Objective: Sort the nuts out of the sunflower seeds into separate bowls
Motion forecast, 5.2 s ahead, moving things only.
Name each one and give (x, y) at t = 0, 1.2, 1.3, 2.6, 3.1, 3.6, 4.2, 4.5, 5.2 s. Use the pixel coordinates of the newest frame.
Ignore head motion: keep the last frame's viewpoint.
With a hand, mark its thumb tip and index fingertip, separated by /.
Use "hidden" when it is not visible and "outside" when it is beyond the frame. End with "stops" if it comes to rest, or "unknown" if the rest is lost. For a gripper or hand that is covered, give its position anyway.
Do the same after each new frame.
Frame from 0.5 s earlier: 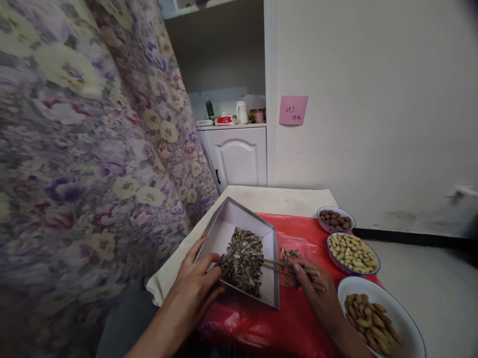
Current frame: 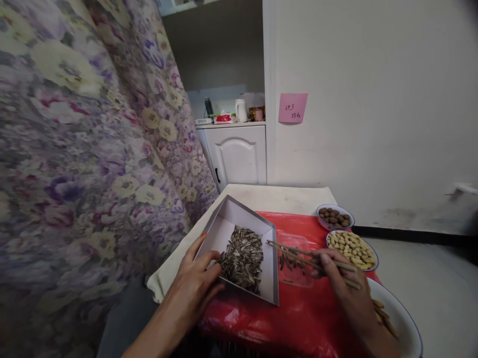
wooden chopsticks: (312, 263) (298, 265) (302, 263) (286, 267) (312, 262) (319, 266) (291, 270) (296, 267) (337, 263)
right hand: (322, 256)/(314, 255) (304, 259)/(296, 263) (311, 259)/(303, 260) (291, 263)/(286, 275) (322, 257)/(314, 255) (329, 260)/(322, 262) (296, 263)/(291, 273) (303, 261)/(296, 266) (350, 257)/(341, 257)

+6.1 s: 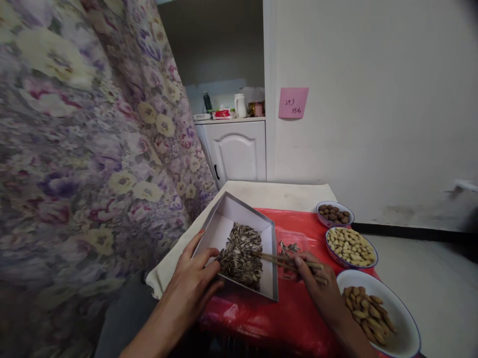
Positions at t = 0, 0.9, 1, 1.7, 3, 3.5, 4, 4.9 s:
wooden chopsticks: (288, 263) (307, 262) (306, 262) (300, 264) (305, 264) (293, 266) (305, 260) (290, 265)
right hand: (297, 258)/(291, 266) (315, 254)/(309, 263) (314, 255)/(308, 263) (307, 256)/(301, 263) (312, 258)/(305, 263) (298, 260)/(293, 269) (314, 252)/(306, 254) (297, 260)/(289, 265)

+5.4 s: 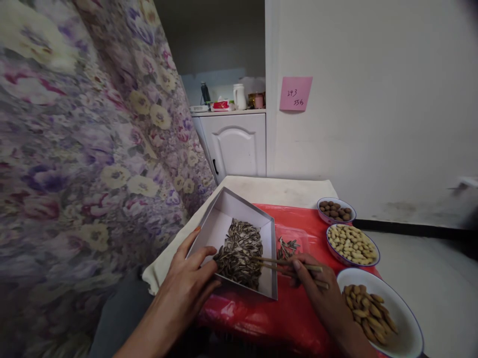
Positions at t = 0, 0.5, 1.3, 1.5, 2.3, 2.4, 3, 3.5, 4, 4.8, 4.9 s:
wooden chopsticks: (288, 266) (311, 262) (295, 267) (296, 267) (294, 267) (296, 267) (307, 262) (339, 261) (293, 262) (347, 263) (340, 261)
right hand: (296, 261)/(287, 268) (323, 258)/(314, 260) (299, 263)/(293, 270) (301, 265)/(296, 273) (300, 263)/(294, 272) (300, 262)/(294, 271) (317, 255)/(311, 261) (354, 254)/(345, 255) (298, 257)/(293, 267) (358, 258)/(349, 256) (351, 257)/(342, 255)

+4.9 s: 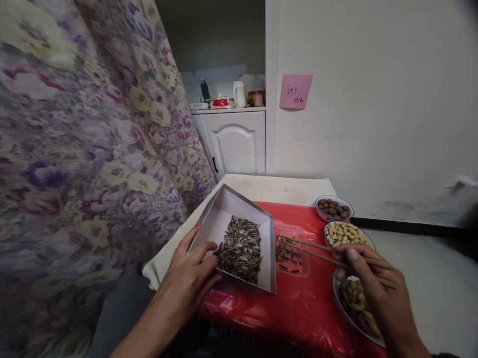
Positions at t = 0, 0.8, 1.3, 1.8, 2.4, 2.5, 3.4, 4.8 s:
wooden chopsticks: (336, 257) (286, 255) (316, 251) (347, 261) (298, 260) (296, 261) (294, 255) (278, 247)
right hand: (347, 253)/(338, 251) (290, 253)/(281, 254) (325, 250)/(317, 246) (359, 251)/(348, 251) (306, 255)/(301, 264) (303, 257)/(297, 266) (299, 252)/(290, 253) (284, 252)/(277, 246)

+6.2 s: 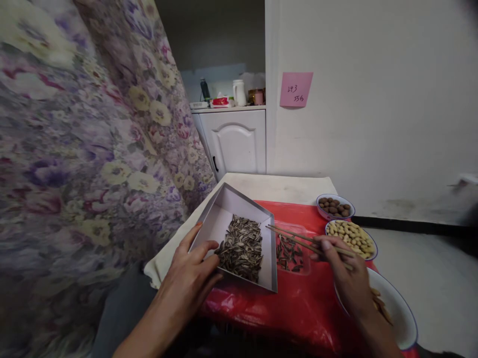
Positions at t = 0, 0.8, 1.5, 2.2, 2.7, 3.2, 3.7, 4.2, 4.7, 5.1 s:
wooden chopsticks: (309, 244) (286, 242) (344, 250) (276, 256) (277, 256) (340, 251) (275, 256) (274, 255) (311, 249) (339, 250)
right hand: (323, 242)/(315, 237) (295, 243)/(287, 241) (364, 250)/(352, 242) (287, 256)/(278, 257) (287, 256)/(277, 258) (357, 251)/(346, 248) (286, 258)/(276, 258) (285, 256)/(277, 261) (321, 249)/(314, 243) (358, 249)/(349, 244)

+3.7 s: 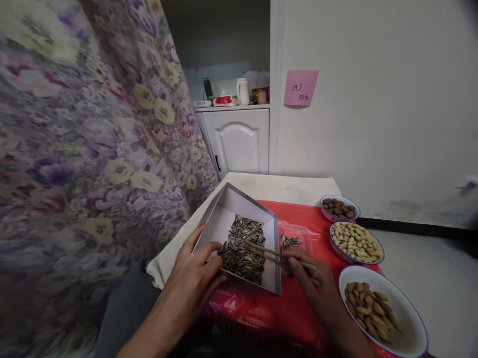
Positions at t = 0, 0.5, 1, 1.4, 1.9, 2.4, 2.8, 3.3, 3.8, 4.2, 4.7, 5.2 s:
wooden chopsticks: (279, 258) (278, 257) (317, 251) (347, 253) (296, 268) (309, 254) (303, 253) (301, 255) (283, 266) (298, 258) (303, 261) (322, 257)
right hand: (291, 260)/(281, 260) (290, 258)/(282, 263) (328, 251)/(320, 245) (366, 252)/(356, 247) (309, 256)/(298, 259) (322, 253)/(312, 247) (313, 254)/(304, 251) (309, 256)/(300, 255) (298, 264)/(286, 265) (309, 258)/(298, 257) (311, 257)/(304, 262) (338, 255)/(328, 253)

